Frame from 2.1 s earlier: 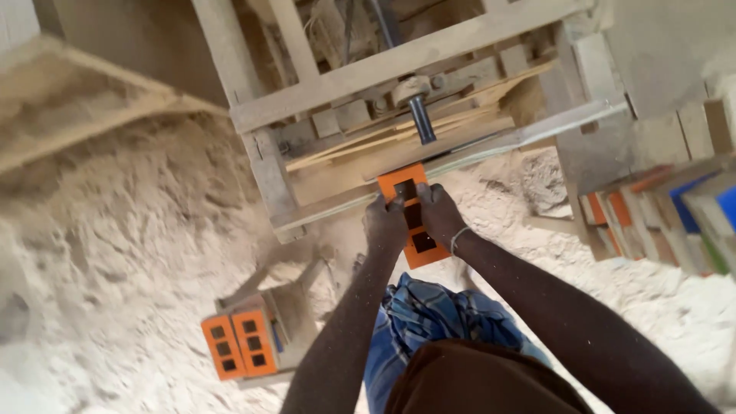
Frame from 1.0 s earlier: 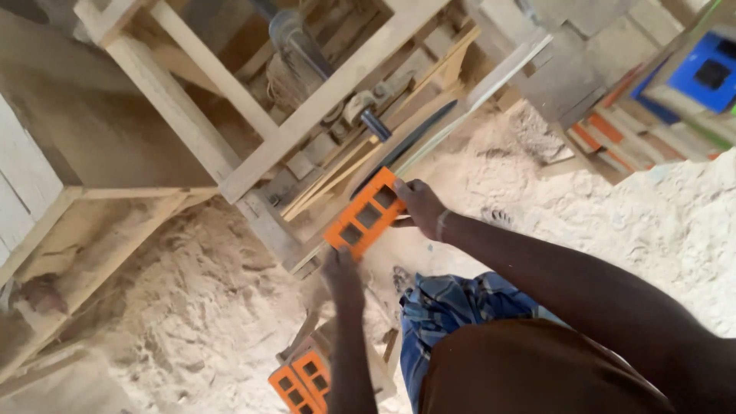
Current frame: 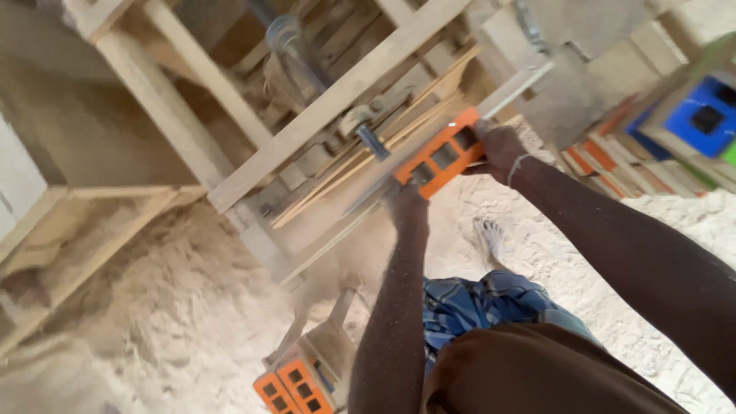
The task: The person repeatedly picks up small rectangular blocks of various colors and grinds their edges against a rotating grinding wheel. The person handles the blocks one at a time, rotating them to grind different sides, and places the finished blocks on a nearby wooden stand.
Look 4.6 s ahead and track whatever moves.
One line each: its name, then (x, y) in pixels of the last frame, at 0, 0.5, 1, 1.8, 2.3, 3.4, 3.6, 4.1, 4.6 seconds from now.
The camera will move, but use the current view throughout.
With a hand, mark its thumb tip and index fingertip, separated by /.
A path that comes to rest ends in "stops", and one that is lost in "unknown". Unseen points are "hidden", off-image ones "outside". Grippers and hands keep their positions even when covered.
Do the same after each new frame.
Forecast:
orange block with three square holes: (442, 156) (425, 209) (367, 217) (434, 194) (376, 231) (401, 228) (347, 228) (396, 198) (439, 185)
left hand: (410, 179)/(408, 175) (389, 246)/(369, 227) (336, 242)/(335, 236) (390, 222)/(376, 209) (358, 223)/(362, 222) (369, 251)/(353, 244) (321, 255)/(330, 252) (366, 223)/(372, 224) (406, 211)/(395, 200)
right hand: (473, 122)/(464, 135) (471, 188)/(456, 169) (385, 195)/(380, 202) (462, 174)/(467, 143) (376, 209)/(381, 215) (427, 204)/(422, 196) (380, 202)/(374, 210) (424, 172)/(416, 181) (476, 153)/(461, 161)

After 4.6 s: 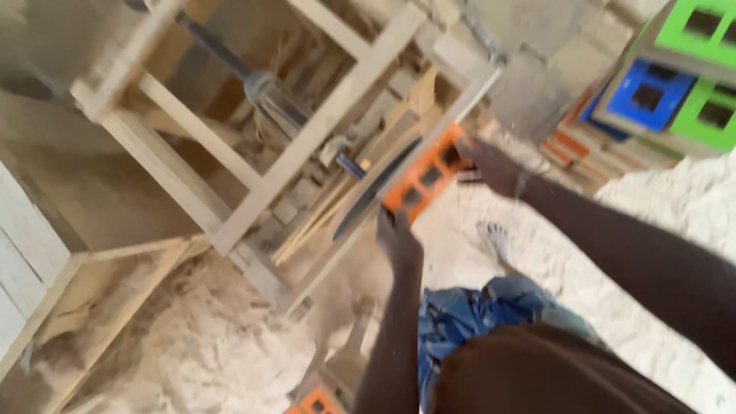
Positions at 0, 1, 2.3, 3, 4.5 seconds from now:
orange block with three square holes: (429, 175) (413, 134) hidden (646, 21) (646, 21)
orange block with three square holes: (321, 404) (321, 404) (312, 345) (374, 209) (359, 212)
left hand: (399, 205)/(388, 196) (396, 169)/(390, 169) (325, 327)/(316, 327) (357, 202)/(364, 200) (341, 247)/(347, 242)
right hand: (460, 138)/(448, 148) (453, 104)/(447, 103) (486, 221)/(480, 197) (373, 182)/(379, 193) (386, 182)/(387, 191)

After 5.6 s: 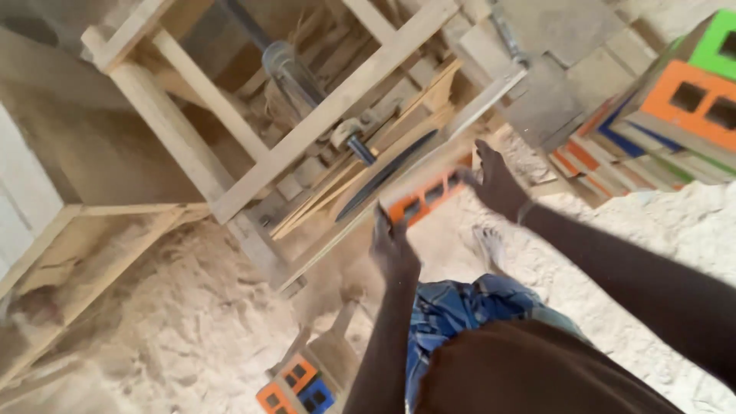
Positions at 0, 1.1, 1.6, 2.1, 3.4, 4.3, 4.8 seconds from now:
orange block with three square holes: (430, 192) (425, 183) (401, 229) (348, 229) (419, 191) (409, 177) (396, 198)
left hand: (398, 210)/(379, 197) (395, 170)/(397, 176) (379, 245)/(359, 231) (322, 254)/(327, 251) (386, 231)/(363, 215) (375, 198)/(374, 201) (379, 240)/(361, 228)
right hand: (457, 159)/(463, 153) (415, 155)/(419, 170) (416, 223)/(414, 201) (372, 198)/(370, 211) (463, 169)/(448, 153) (436, 148)/(433, 156) (443, 171)/(438, 170)

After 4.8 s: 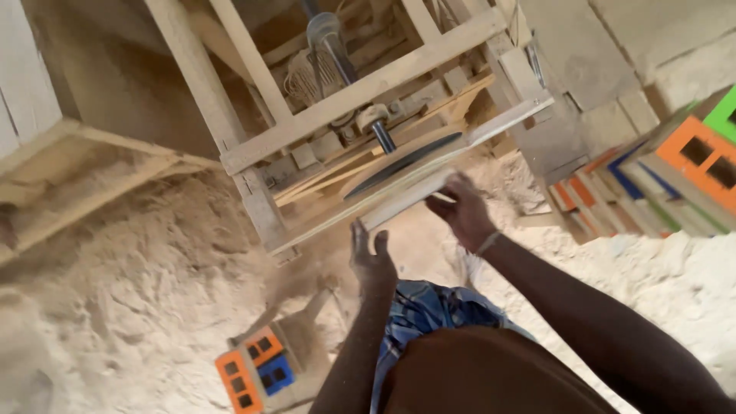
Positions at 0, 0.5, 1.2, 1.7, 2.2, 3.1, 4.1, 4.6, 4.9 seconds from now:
orange block with three square holes: (405, 199) (385, 176) (710, 104) hidden hidden hidden outside stops
orange block with three square holes: (238, 383) (238, 383) (238, 383) (238, 383) (268, 340) (392, 206) (422, 209) (379, 205) (437, 171)
left hand: (381, 237)/(366, 222) (357, 216)/(353, 212) (445, 271)/(439, 253) (296, 320)/(276, 324) (295, 320)/(281, 314) (376, 198)/(374, 199) (390, 233)/(378, 221) (351, 231)/(356, 228) (401, 202)/(396, 195)
right hand: (453, 181)/(449, 180) (421, 167)/(417, 170) (645, 86)/(688, 67) unknown

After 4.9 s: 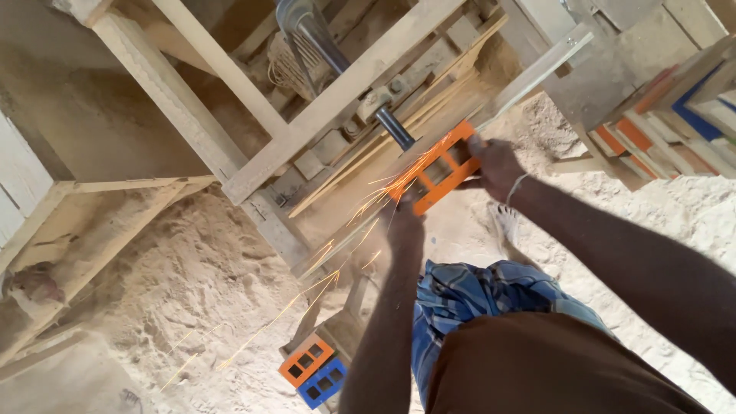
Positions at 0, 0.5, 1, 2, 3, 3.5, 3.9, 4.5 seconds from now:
orange block with three square holes: (437, 169) (461, 215) (391, 217) (412, 229) (438, 163) (444, 212) (372, 207) (480, 117)
left hand: (405, 203)/(399, 193) (432, 231)/(415, 213) (363, 205)/(364, 201) (379, 258)/(355, 249) (407, 187)/(407, 185) (406, 248)/(384, 233) (346, 242)/(339, 235) (442, 165)/(435, 162)
right hand: (470, 137)/(461, 150) (477, 205)/(487, 161) (383, 189)/(389, 199) (435, 215)/(431, 193) (473, 129)/(463, 142) (499, 184)/(478, 160) (404, 183)/(398, 172) (514, 99)/(509, 91)

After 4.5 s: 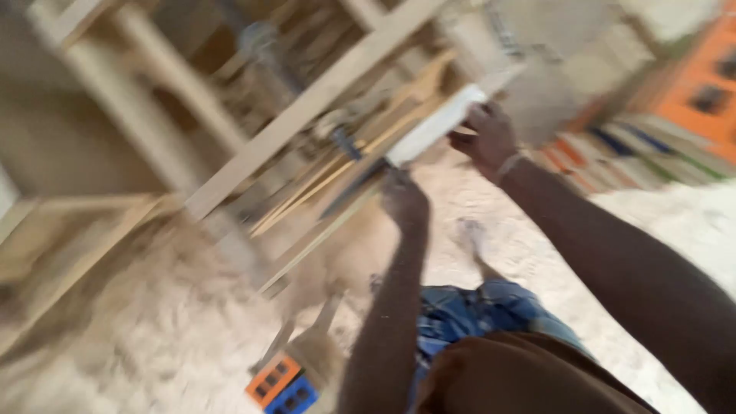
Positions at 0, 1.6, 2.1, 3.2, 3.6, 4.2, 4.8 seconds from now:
orange block with three square holes: (273, 380) (226, 380) (343, 299) (388, 201) (350, 240) (361, 198) (439, 153)
left hand: (401, 173)/(396, 171) (270, 333)/(245, 352) (335, 286)/(326, 267) (378, 193)/(366, 182) (327, 273)/(332, 262) (338, 228)/(340, 225) (397, 185)/(390, 173)
right hand: (463, 109)/(460, 102) (435, 293)/(426, 266) (360, 259)/(360, 241) (397, 169)/(396, 156) (379, 204)/(374, 208) (395, 168)/(390, 178) (464, 120)/(456, 115)

